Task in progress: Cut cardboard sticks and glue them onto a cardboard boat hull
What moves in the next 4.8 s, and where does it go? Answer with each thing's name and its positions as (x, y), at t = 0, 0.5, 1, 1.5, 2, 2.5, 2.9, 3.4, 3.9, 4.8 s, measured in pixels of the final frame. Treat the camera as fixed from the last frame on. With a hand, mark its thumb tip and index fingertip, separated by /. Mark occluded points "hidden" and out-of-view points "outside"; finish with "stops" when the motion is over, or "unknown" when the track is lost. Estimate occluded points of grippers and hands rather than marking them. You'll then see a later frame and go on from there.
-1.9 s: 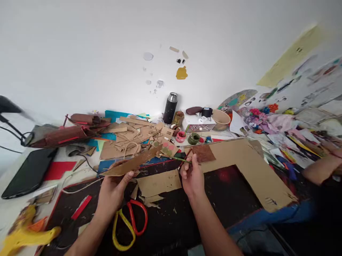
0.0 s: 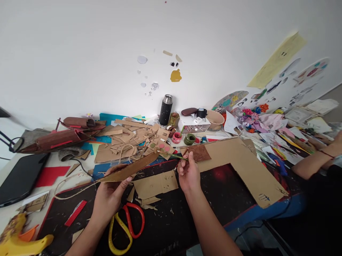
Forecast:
green paintbrush: (176, 156) (174, 157) (162, 164) (170, 161) (168, 163) (170, 161) (171, 161) (171, 161) (173, 160) (161, 165)
left hand: (131, 173)/(124, 165) (131, 173)/(124, 166) (132, 171)/(126, 163) (132, 172)/(127, 165) (133, 171)/(131, 171) (131, 171)/(130, 169) stops
right hand: (191, 149)/(185, 158) (190, 150)/(184, 158) (182, 154)/(175, 163) (187, 154)/(182, 162) (186, 155)/(179, 163) (188, 154)/(181, 162) (188, 154)/(182, 162) (187, 153)/(181, 162) (190, 153)/(183, 162) (181, 153)/(174, 164)

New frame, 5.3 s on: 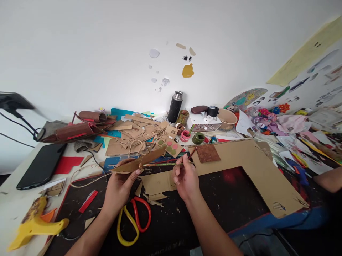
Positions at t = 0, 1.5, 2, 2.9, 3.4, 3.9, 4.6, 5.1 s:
small cardboard boat hull: (140, 161) (148, 168) (153, 172) (150, 172) (149, 175) (147, 168) (144, 157) (142, 162)
green paintbrush: (164, 164) (183, 164) (183, 165) (181, 165) (179, 166) (183, 166) (183, 165) (172, 160)
left hand: (141, 167)/(136, 161) (139, 178)/(143, 169) (138, 187)/(151, 175) (145, 148)/(149, 152) (142, 155)/(146, 159) unknown
right hand: (185, 153)/(177, 164) (202, 159)/(195, 166) (202, 159)/(196, 167) (201, 159)/(194, 167) (200, 158)/(194, 167) (200, 159)/(195, 167) (204, 159)/(197, 167) (197, 153)/(187, 162)

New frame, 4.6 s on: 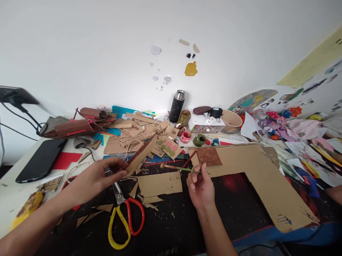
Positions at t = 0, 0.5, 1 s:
small cardboard boat hull: (140, 157) (137, 164) (135, 168)
green paintbrush: (180, 169) (168, 163) (163, 164)
left hand: (129, 170)/(126, 172) (123, 173)/(124, 176) (125, 178)/(126, 178)
right hand: (203, 163)/(195, 171) (194, 157)/(184, 166) (191, 159)/(181, 167)

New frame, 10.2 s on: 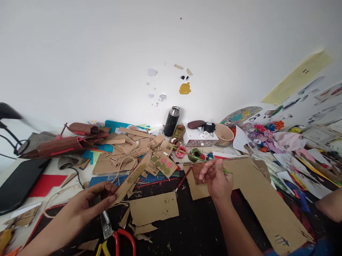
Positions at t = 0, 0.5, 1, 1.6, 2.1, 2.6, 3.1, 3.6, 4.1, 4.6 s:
small cardboard boat hull: (133, 178) (132, 187) (130, 193) (130, 194) (130, 195) (130, 196) (129, 196) stops
green paintbrush: (209, 164) (174, 177) (175, 177) (179, 176) (178, 176) (181, 170) (181, 171) (179, 174) (181, 171) (178, 176)
left hand: (121, 194)/(116, 195) (119, 204)/(117, 204) (116, 211)/(114, 204) (113, 216)/(113, 208) (112, 218)/(113, 211) (111, 220)/(112, 213) (109, 220)/(111, 212) (110, 219)/(110, 217) (109, 221)/(109, 219) (109, 221)/(109, 215)
right hand: (219, 158)/(206, 166) (182, 170)/(170, 181) (191, 171)/(180, 182) (195, 171)/(183, 181) (195, 169)/(184, 179) (198, 166)/(187, 174) (197, 166)/(187, 174) (196, 166)/(186, 175) (197, 165)/(187, 174) (195, 169)/(185, 179)

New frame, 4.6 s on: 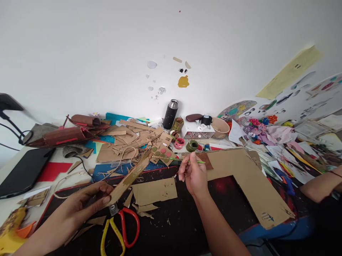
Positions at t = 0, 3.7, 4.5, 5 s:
green paintbrush: (176, 159) (177, 159) (175, 165) (170, 169)
right hand: (192, 152)/(183, 162) (194, 153)/(185, 162) (191, 158)/(180, 170) (190, 158)/(179, 169)

